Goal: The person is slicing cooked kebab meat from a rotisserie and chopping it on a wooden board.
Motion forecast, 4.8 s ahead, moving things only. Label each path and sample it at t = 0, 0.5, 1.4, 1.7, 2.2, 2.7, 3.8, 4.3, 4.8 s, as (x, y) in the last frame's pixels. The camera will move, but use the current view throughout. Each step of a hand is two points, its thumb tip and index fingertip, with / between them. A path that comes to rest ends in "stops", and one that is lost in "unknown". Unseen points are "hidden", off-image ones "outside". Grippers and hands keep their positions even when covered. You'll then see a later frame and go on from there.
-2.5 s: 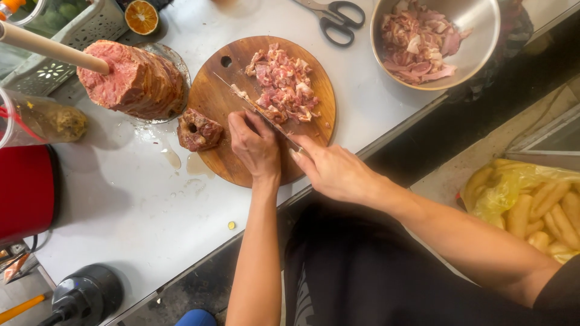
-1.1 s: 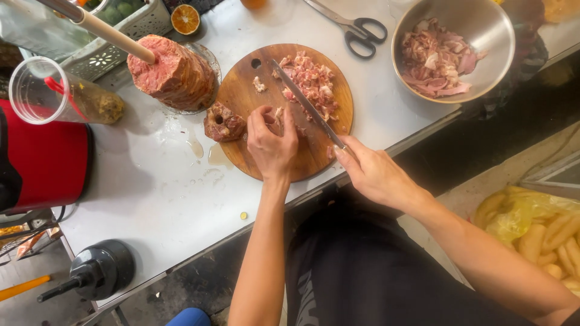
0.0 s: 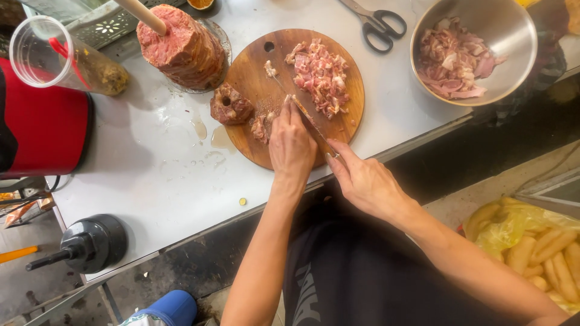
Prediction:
kitchen knife: (313, 128) (314, 125) (330, 140) (313, 122) (313, 119) (311, 121) (327, 139) (321, 121) (319, 134)
pink slab of kebab meat: (292, 106) (292, 107) (299, 109) (298, 103) (299, 111) stops
right hand: (334, 162)/(328, 146) (337, 165)/(330, 151) (349, 173)/(340, 163) (337, 159)/(331, 150) (335, 160)/(330, 147) (331, 159)/(327, 148) (343, 173)/(340, 165) (341, 160)/(337, 152) (339, 173)/(336, 162)

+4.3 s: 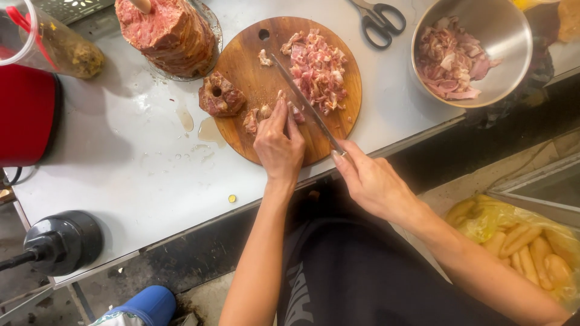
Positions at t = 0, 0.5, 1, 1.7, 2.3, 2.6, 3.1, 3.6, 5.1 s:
kitchen knife: (316, 117) (314, 130) (296, 109) (320, 137) (308, 114) (304, 122) (318, 138) (309, 127) (306, 122)
right hand: (336, 158)/(331, 149) (334, 171)/(329, 160) (321, 152)/(314, 140) (336, 173)/(330, 162) (331, 157)/(325, 144) (329, 166)/(323, 153) (337, 177)/(329, 166) (329, 164)/(322, 153) (327, 166)/(326, 157)

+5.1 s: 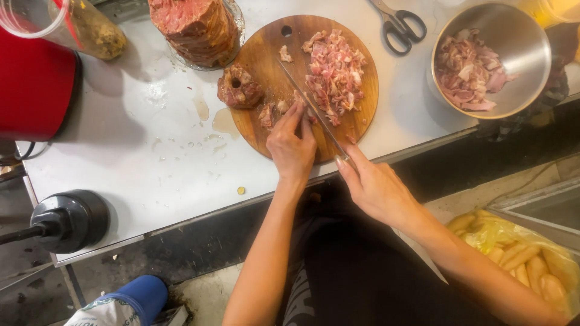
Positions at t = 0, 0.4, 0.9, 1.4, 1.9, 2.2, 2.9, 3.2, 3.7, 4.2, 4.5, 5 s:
kitchen knife: (322, 120) (322, 120) (331, 135) (317, 118) (327, 118) (315, 119) (312, 116) (302, 106) (315, 127) (326, 118) (310, 119) (322, 134)
right hand: (340, 165)/(338, 157) (337, 163)/(334, 157) (347, 173)/(343, 163) (339, 162)/(332, 150) (344, 161)/(338, 149) (337, 162)/(331, 149) (332, 161)/(324, 146) (326, 152)/(320, 138) (336, 169)/(331, 157) (345, 160)/(340, 148) (333, 163)/(328, 149) (343, 176)/(337, 160)

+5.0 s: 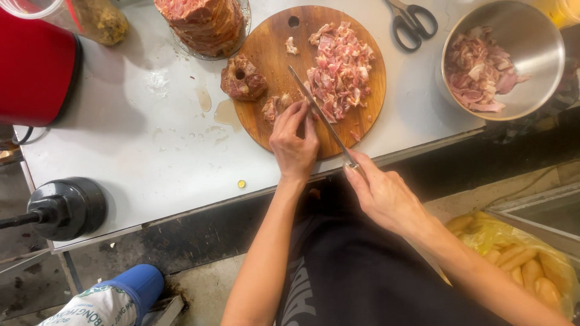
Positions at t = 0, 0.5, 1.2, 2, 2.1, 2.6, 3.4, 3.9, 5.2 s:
kitchen knife: (329, 126) (320, 115) (334, 110) (317, 113) (319, 113) (331, 134) (319, 115) (317, 114) (339, 110)
left hand: (311, 113)/(309, 103) (309, 115)/(308, 103) (309, 114)/(308, 103) (310, 115)/(308, 105) (310, 115)/(309, 105) (309, 115)/(309, 106) (311, 112)/(308, 104) (310, 112)/(309, 105) (297, 111)/(291, 96)
right hand: (349, 169)/(343, 153) (337, 157)/(331, 144) (349, 152)/(344, 141) (338, 159)/(332, 145) (338, 161)/(333, 147) (345, 175)/(340, 162) (340, 160)/(334, 147) (338, 160)/(332, 145) (355, 155)/(348, 143)

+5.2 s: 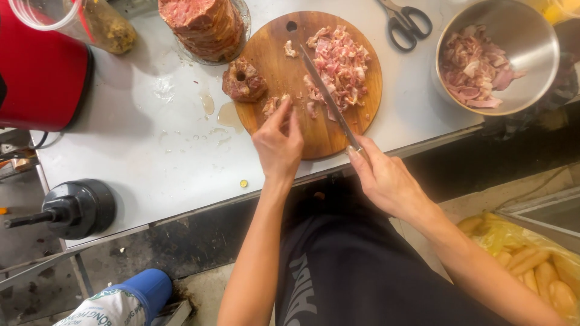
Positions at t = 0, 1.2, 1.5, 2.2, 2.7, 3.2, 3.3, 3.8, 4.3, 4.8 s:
kitchen knife: (335, 110) (319, 114) (325, 122) (323, 120) (332, 125) (324, 119) (325, 119) (319, 117) (330, 128) (321, 122)
small browned meat piece: (284, 101) (303, 98) stops
left hand: (296, 113)/(290, 98) (305, 118)/(309, 109) (306, 119)/(309, 113) (303, 112)/(307, 107) (305, 112)/(305, 102) stops
right hand: (352, 153)/(346, 142) (340, 155)/(336, 141) (344, 164)/(338, 150) (347, 166)/(341, 152) (352, 164)/(346, 153) (345, 162)/(338, 149) (346, 163)/(340, 150) (340, 161)/(334, 149) (350, 167)/(344, 157) (344, 163)/(338, 153)

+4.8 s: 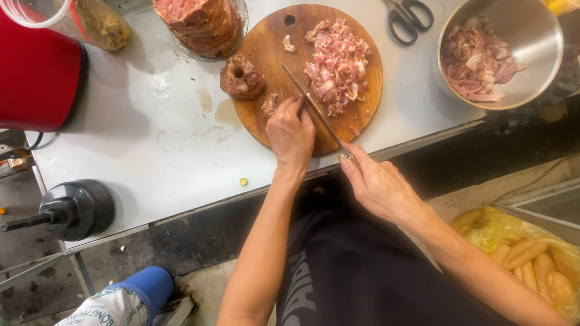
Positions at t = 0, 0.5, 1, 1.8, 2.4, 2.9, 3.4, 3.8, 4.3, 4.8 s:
kitchen knife: (322, 120) (327, 125) (318, 115) (327, 116) (321, 112) (319, 112) (329, 129) (335, 130) (328, 114) (316, 105)
small ragged meat piece: (270, 104) (270, 104) (270, 104) (291, 107) (302, 91) (303, 93) stops
left hand: (305, 106)/(304, 98) (305, 107)/(305, 102) (304, 109)/(304, 103) (295, 109)/(288, 100) (304, 112)/(302, 93) (302, 120)/(306, 106) (304, 121)/(308, 110) (306, 119)/(308, 106) (305, 117)/(307, 101) (306, 118)/(309, 111)
right hand: (346, 161)/(339, 150) (346, 165)/(339, 155) (339, 157)/(332, 147) (346, 157)/(339, 145) (340, 154)/(333, 142) (342, 158)/(335, 145) (352, 173)/(343, 159) (357, 172)/(349, 158) (351, 158)/(345, 147) (340, 152)/(331, 139)

